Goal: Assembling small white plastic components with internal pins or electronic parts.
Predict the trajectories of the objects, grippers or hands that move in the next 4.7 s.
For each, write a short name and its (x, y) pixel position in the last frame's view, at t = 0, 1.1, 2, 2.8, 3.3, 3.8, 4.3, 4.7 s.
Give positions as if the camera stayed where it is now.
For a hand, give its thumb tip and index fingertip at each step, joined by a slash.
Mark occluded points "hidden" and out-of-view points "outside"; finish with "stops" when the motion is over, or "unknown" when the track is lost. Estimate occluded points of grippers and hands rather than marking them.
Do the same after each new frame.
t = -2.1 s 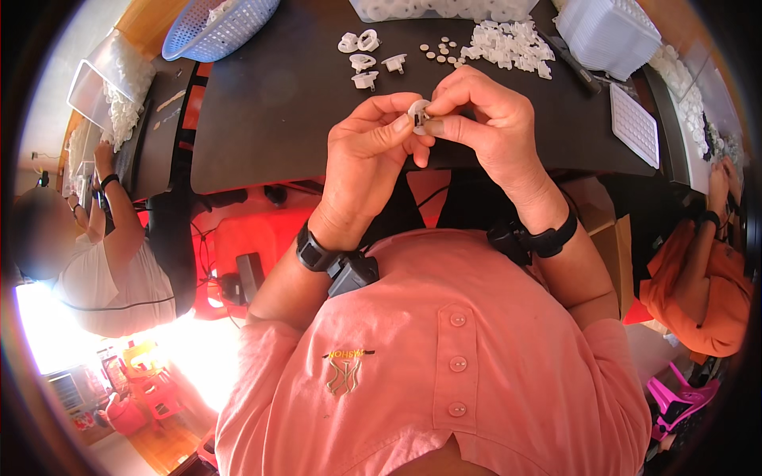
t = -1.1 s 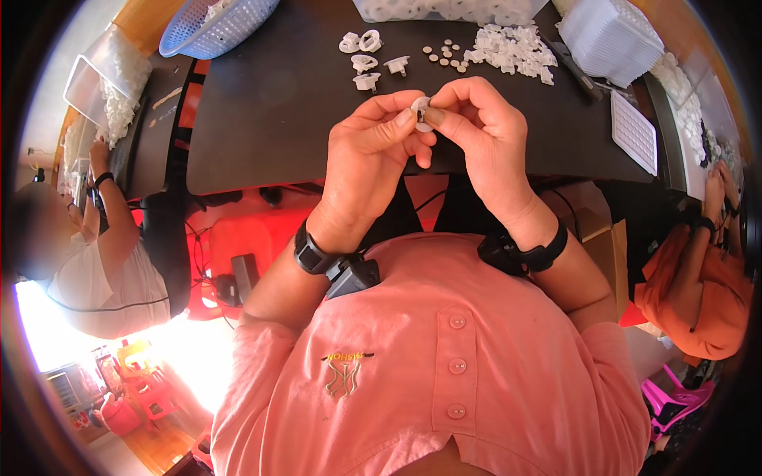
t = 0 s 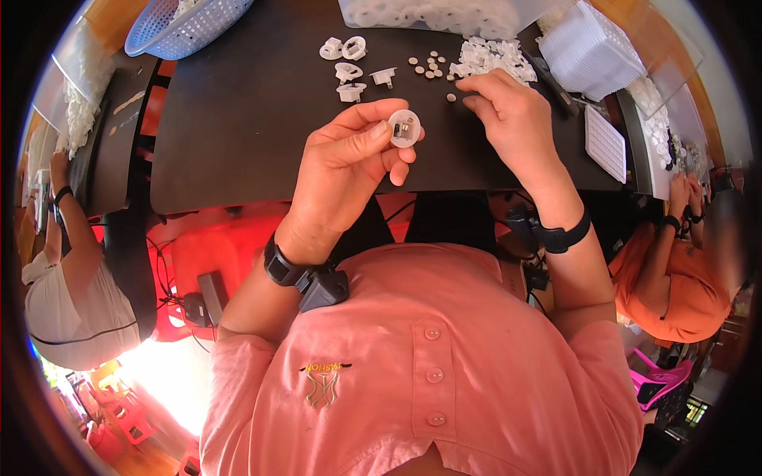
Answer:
round white plastic housing with pins: (404, 127) (406, 119) (419, 120) (438, 118) (437, 121) (435, 122) (433, 130) (432, 129)
small silver button cell: (451, 98) (411, 121) (420, 120) hidden hidden hidden hidden hidden
left hand: (378, 120)/(404, 104) (387, 110)/(407, 105) (406, 110)/(419, 106) (437, 131)/(439, 98) (446, 139)/(444, 103) (434, 133)/(436, 108) (421, 129)/(433, 106) (422, 131)/(433, 108)
right hand: (467, 100)/(462, 90) (425, 124)/(431, 123) (426, 114)/(433, 116) (448, 124)/(454, 119) (451, 124)/(456, 122) (448, 138)/(448, 130) (541, 116)/(537, 108) (527, 104)/(527, 97)

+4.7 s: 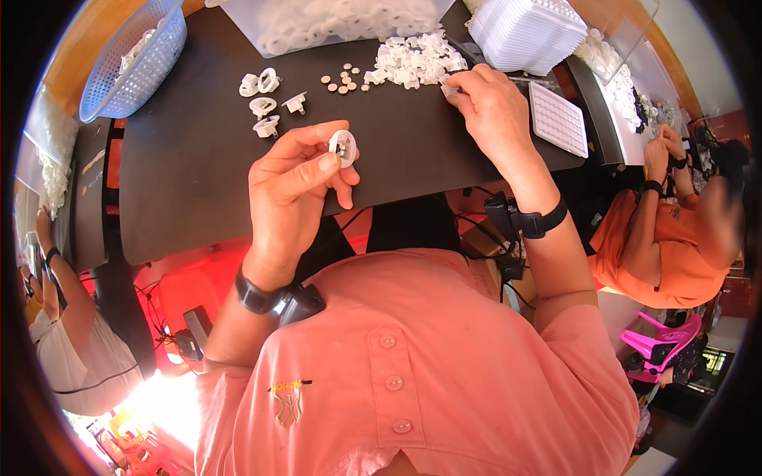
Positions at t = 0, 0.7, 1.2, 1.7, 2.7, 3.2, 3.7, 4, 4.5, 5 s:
round white plastic housing with pins: (342, 149) (343, 150) (335, 142) (325, 139) (328, 134) (326, 139) (318, 139) stops
small white plastic cover: (449, 89) (435, 113) (436, 115) (428, 132) (338, 126) (323, 138) (320, 138) (323, 138) (324, 143) (322, 145)
left hand: (328, 154)/(342, 126) (330, 155)/(343, 128) (315, 145)/(337, 122) (299, 139)/(327, 116) (304, 135)/(331, 113) (300, 134)/(326, 120) (294, 135)/(322, 115) (299, 135)/(324, 115) (304, 141)/(322, 121) (298, 143)/(317, 124)
right hand: (459, 94)/(456, 87) (473, 92)/(465, 80) (444, 110)/(446, 110) (449, 127)/(447, 122) (354, 124)/(355, 119) (327, 128)/(311, 127) (328, 129)/(312, 127) (340, 127)/(313, 128) (341, 126)/(328, 128) (319, 140)/(310, 123)

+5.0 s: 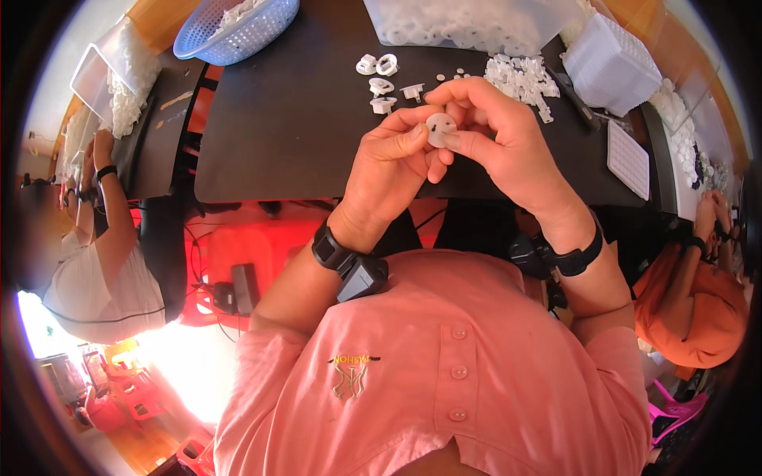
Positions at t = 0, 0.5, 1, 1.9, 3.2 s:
round white plastic housing with pins: (441, 130) (438, 123) (439, 123) (459, 146) (434, 123)
small white plastic cover: (443, 130) (441, 123) (441, 124) (460, 141) (458, 157)
left hand: (418, 124)/(437, 112) (411, 114)/(440, 105) (412, 114)/(439, 104) (458, 149)/(459, 133) (425, 123)/(429, 107)
right hand: (442, 125)/(437, 109) (446, 113)/(449, 105) (479, 116)/(476, 109) (578, 110)/(581, 97) (497, 133)/(497, 128)

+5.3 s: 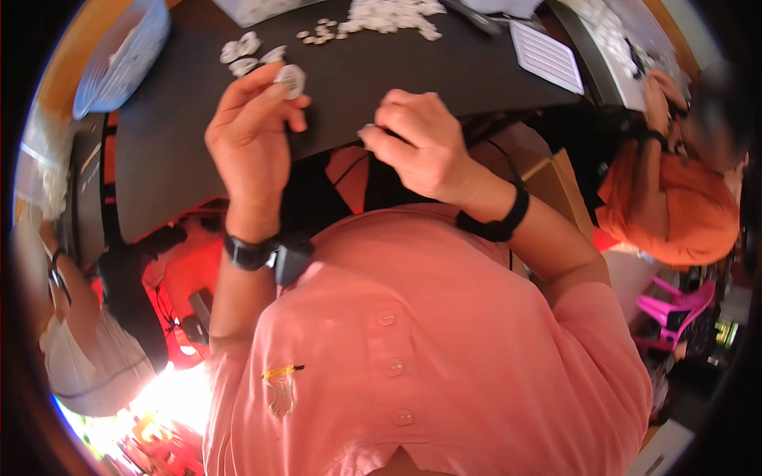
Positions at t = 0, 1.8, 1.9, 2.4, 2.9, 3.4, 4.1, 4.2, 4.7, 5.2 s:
small white plastic cover: hidden hidden hidden hidden (400, 32) (399, 40) (397, 68) (393, 85) (348, 82) (296, 75)
small silver button cell: hidden hidden hidden (284, 78) hidden hidden hidden (289, 78) (305, 78) hidden
small silver button cell: hidden hidden hidden (284, 73) hidden hidden hidden (288, 74) (304, 73) hidden
left hand: (277, 86)/(282, 65) (276, 82)/(284, 60) (275, 82)/(283, 59) (262, 83)/(279, 58) (267, 84)/(286, 59) (265, 87)/(284, 60) (266, 85)/(283, 59) (262, 82)/(282, 57) (277, 79)/(301, 58) (278, 77)/(305, 59)
right hand: (380, 148)/(375, 135) (437, 112)/(442, 94) (445, 97)/(450, 80) (427, 146)/(427, 141) (413, 30)/(401, 23) (425, 43)/(418, 38) (416, 76)/(410, 69) (411, 105)/(407, 87) (365, 86)/(359, 78) (302, 68)/(303, 74)

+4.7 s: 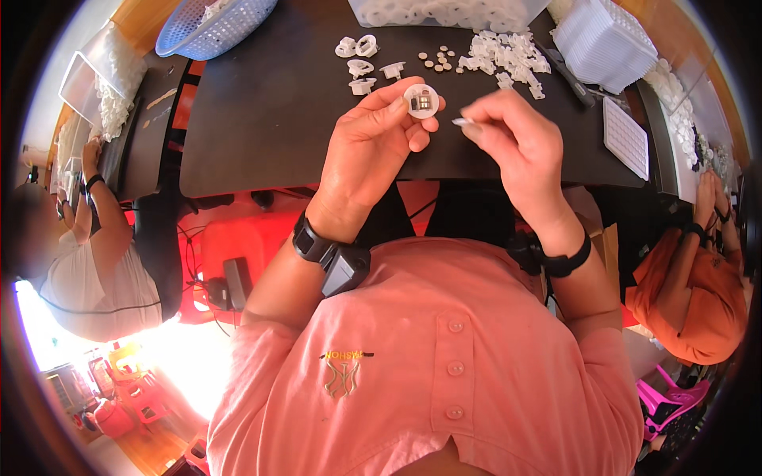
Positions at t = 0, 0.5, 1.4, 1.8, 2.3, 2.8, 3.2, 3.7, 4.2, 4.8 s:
round white plastic housing with pins: (362, 86) (362, 86) (362, 86) (362, 86) (362, 86) (370, 93) (407, 93) (431, 106) (445, 101) (415, 100)
small white plastic cover: (462, 121) (422, 102) (420, 111) (427, 114) hidden hidden hidden hidden hidden hidden
left hand: (397, 96)/(423, 83) (398, 94)/(426, 84) (402, 100)/(426, 89) (404, 103)/(429, 97) (357, 88)/(341, 74) (380, 99)/(369, 81) (400, 103)/(405, 75) (406, 90)/(432, 104) (426, 95)/(446, 97) (392, 96)/(424, 89)
right hand: (476, 130)/(474, 121) (430, 97)/(429, 103) (430, 109)/(430, 110) (418, 110)/(421, 87) outside (401, 89)/(396, 84) (427, 83)/(420, 70) (446, 92)/(431, 62) (455, 115)/(447, 69) (460, 57)/(443, 41)

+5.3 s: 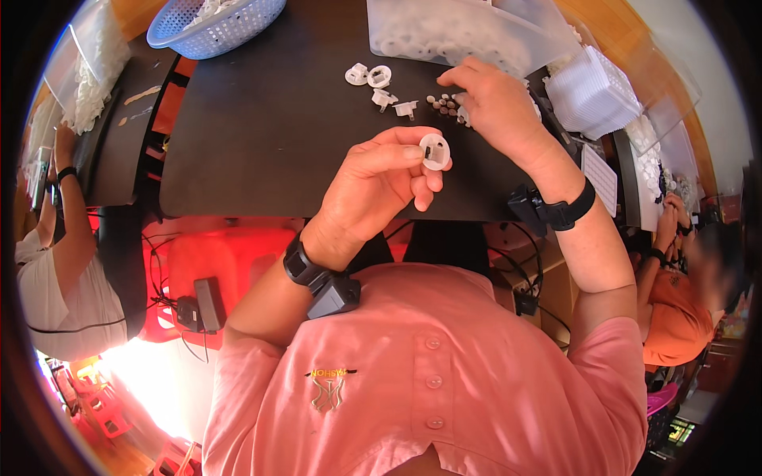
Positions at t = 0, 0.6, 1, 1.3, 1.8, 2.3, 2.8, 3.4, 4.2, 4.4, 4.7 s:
round white plastic housing with pins: (435, 151) (433, 154) (434, 159) (435, 161) (438, 167) (432, 160) (437, 160) (447, 162) (454, 172) (454, 173) (444, 169)
small silver button cell: hidden hidden hidden hidden hidden hidden hidden hidden (474, 195) (447, 163) (438, 159)
left hand: (409, 143)/(436, 134) (405, 140)/(435, 134) (406, 146)/(435, 138) (408, 150)/(433, 140) (414, 155)/(436, 143) (403, 141)/(430, 133) (406, 143)/(432, 132) (415, 146)/(435, 133) (425, 154)/(443, 143) stops
right hand: (464, 101)/(448, 86) (480, 118)/(479, 115) (479, 112)/(472, 109) (483, 108)/(471, 98) (453, 125)/(432, 101) (502, 137)/(478, 111) (480, 157)/(479, 148) (479, 225)/(483, 218) (481, 197)/(484, 196) (461, 164)/(468, 165) (444, 161)/(452, 163)

